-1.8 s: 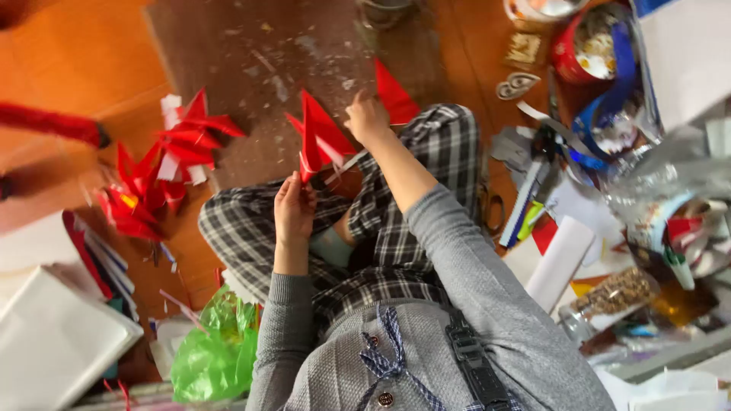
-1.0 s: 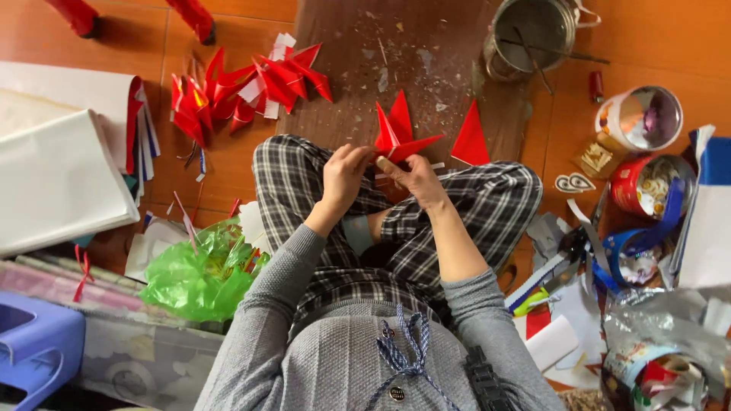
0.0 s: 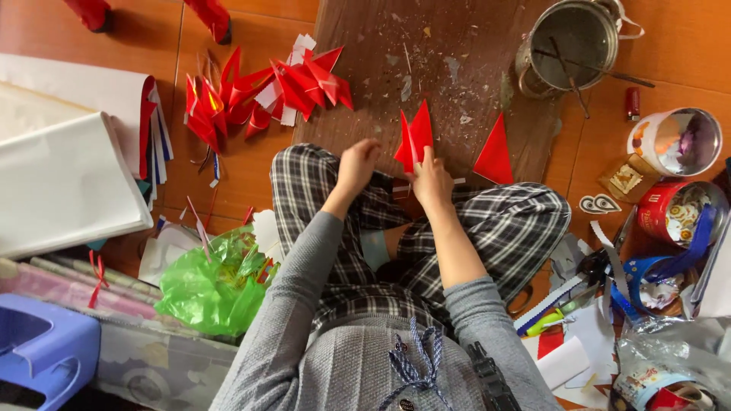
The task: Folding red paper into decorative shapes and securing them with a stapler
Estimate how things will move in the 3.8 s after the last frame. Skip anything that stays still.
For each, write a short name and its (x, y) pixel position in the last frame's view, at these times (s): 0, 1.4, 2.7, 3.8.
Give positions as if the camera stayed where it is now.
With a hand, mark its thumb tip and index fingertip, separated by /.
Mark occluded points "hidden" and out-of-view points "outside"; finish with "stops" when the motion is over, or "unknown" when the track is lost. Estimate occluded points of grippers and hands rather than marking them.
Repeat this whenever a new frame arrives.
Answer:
pointed red folded paper ornament: (409, 144) (416, 169) (394, 188) (410, 167)
left hand: (380, 150)/(381, 144) (400, 180)/(397, 174) (398, 184)/(406, 157) (396, 168)/(401, 173)
right hand: (406, 174)/(425, 148) (427, 161)/(432, 157) (392, 198)/(394, 192) (412, 173)/(424, 147)

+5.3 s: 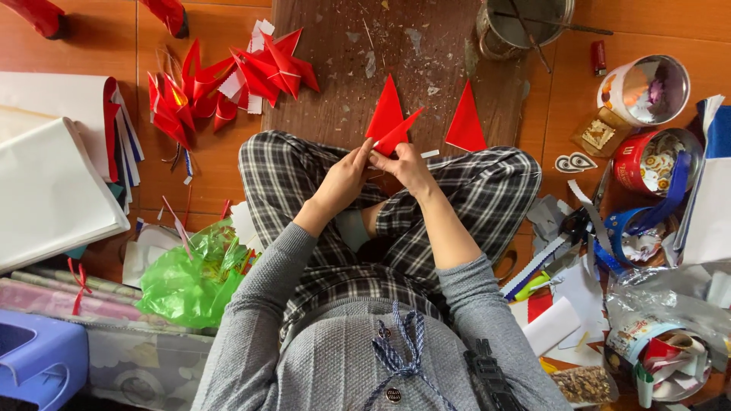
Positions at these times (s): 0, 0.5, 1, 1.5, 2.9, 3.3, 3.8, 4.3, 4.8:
pointed red folded paper ornament: (394, 135) (281, 65) stops
red paper triangle with white backing: (386, 112) (386, 112) (386, 112) (404, 125) (390, 158) (378, 153) (372, 169) (373, 171) (370, 160)
small cream stapler: hidden (395, 143) (438, 102) (440, 100) (438, 107) stops
left hand: (369, 170)/(372, 137) (313, 99)/(281, 78) (389, 135)/(375, 120) (388, 133)/(386, 121) (376, 141)/(378, 144) (361, 133)/(363, 131) (365, 135)/(362, 135) (363, 135)/(360, 137) (354, 138)/(360, 139)
right hand: (357, 160)/(362, 156) (391, 150)/(397, 130) (438, 112)/(451, 89) (409, 105)/(415, 108) (425, 104)/(418, 97) (381, 167)/(388, 169) (374, 165)/(386, 173) (375, 162)/(378, 172) (386, 151)/(382, 156)

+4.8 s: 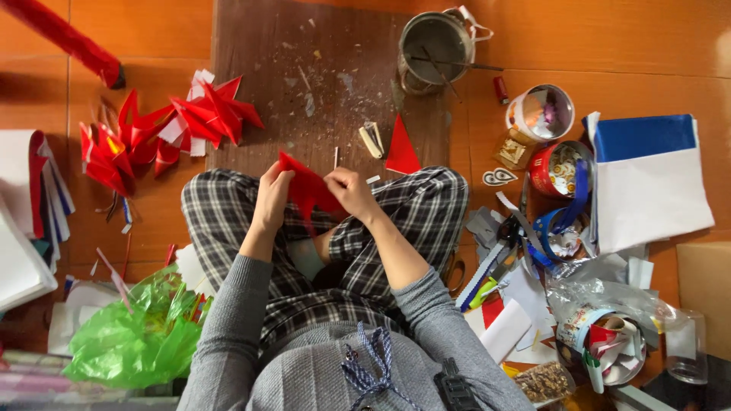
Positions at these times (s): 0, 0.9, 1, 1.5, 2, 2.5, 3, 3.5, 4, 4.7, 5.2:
red paper triangle with white backing: (307, 188) (313, 190) (318, 186) (316, 193) (281, 156) (317, 206) (320, 192) (331, 146) (321, 153) stops
left hand: (294, 172)/(300, 172) (306, 163)/(311, 167) (303, 162)/(312, 166) (299, 166)/(308, 166) (263, 155)/(264, 158) (308, 177)/(309, 189) (324, 173)/(319, 172) (318, 180)/(295, 141) (320, 158)/(318, 157) (317, 162)/(313, 165) (321, 162)/(316, 166)
right hand: (325, 181)/(322, 186) (308, 187)/(312, 163) (307, 187)/(315, 162) (304, 187)/(317, 155) (334, 172)/(326, 169) (324, 193)/(322, 197) (321, 179)/(317, 157) (357, 146)/(358, 139) (343, 152)/(350, 148) (342, 153)/(346, 145) (355, 148)/(358, 148)

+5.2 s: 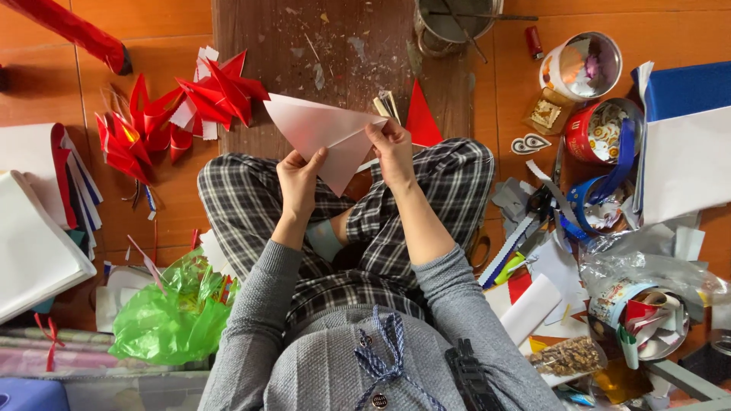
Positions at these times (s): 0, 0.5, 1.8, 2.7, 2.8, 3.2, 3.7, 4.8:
red paper triangle with white backing: (327, 135) (329, 137) (334, 141) (317, 188) (318, 188) (320, 202) stops
left hand: (330, 145)/(325, 150) (330, 146)/(327, 149) (333, 147)/(329, 152) (297, 181)/(303, 171) (297, 183)/(304, 172) (316, 182)/(322, 166) (339, 174)/(341, 178) (328, 168)/(331, 169)
right hand: (367, 126)/(369, 126) (363, 125)/(365, 125) (374, 118)/(373, 125) (365, 156)/(360, 152) (367, 156)/(362, 153) (355, 165)/(347, 165) (352, 169)/(341, 170) (357, 134)/(355, 130)

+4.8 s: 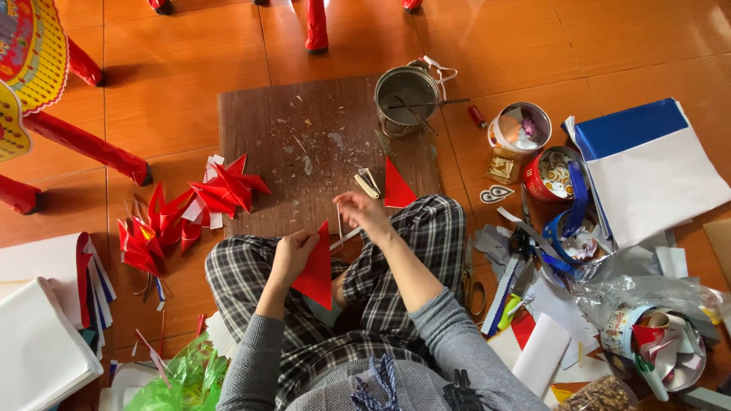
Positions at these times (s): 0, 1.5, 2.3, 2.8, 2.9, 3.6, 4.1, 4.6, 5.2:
red paper triangle with white backing: (316, 272) (330, 239) (308, 251) (318, 284) (321, 279) (325, 267) (329, 266) (330, 264) (331, 260)
left hand: (318, 238)/(320, 239) (303, 250)/(307, 246) (296, 257)/(303, 247) (339, 258)/(344, 255) (341, 257)/(345, 257) (341, 238)/(343, 246) (344, 237)/(348, 248) (342, 237)/(349, 246) (338, 237)/(340, 249)
right hand: (339, 205)/(337, 203) (335, 210)/(338, 212) (339, 226)/(333, 222) (341, 243)/(331, 247) (336, 236)/(323, 233) (327, 217)/(324, 216) (332, 214)/(331, 212) (330, 214)/(332, 213) (335, 211)/(339, 214)

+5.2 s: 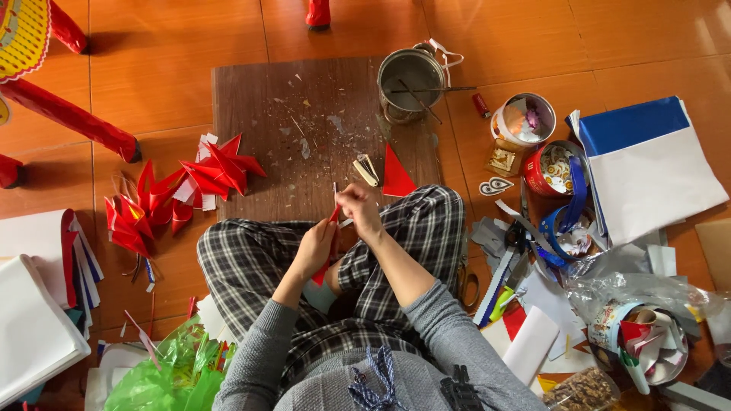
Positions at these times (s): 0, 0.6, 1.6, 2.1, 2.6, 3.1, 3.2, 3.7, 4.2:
red paper triangle with white backing: (329, 245) (323, 237) (350, 223) (344, 240) (343, 247) (297, 200) (298, 202) (300, 219) (298, 218)
left hand: (337, 222)/(338, 235) (325, 214)/(324, 210) (323, 240)/(325, 237) (346, 227)/(347, 231) (345, 236)/(346, 240) (296, 207)/(301, 205) (294, 204)/(300, 204) (302, 203)/(302, 202) (310, 202)/(305, 201)
right hand: (335, 196)/(339, 199) (320, 207)/(324, 212) (356, 181)/(359, 185) (346, 193)/(349, 198) (371, 178)/(373, 182) (321, 215)/(316, 213) (320, 216)/(317, 214) (317, 221)/(303, 206) (312, 224)/(306, 204)

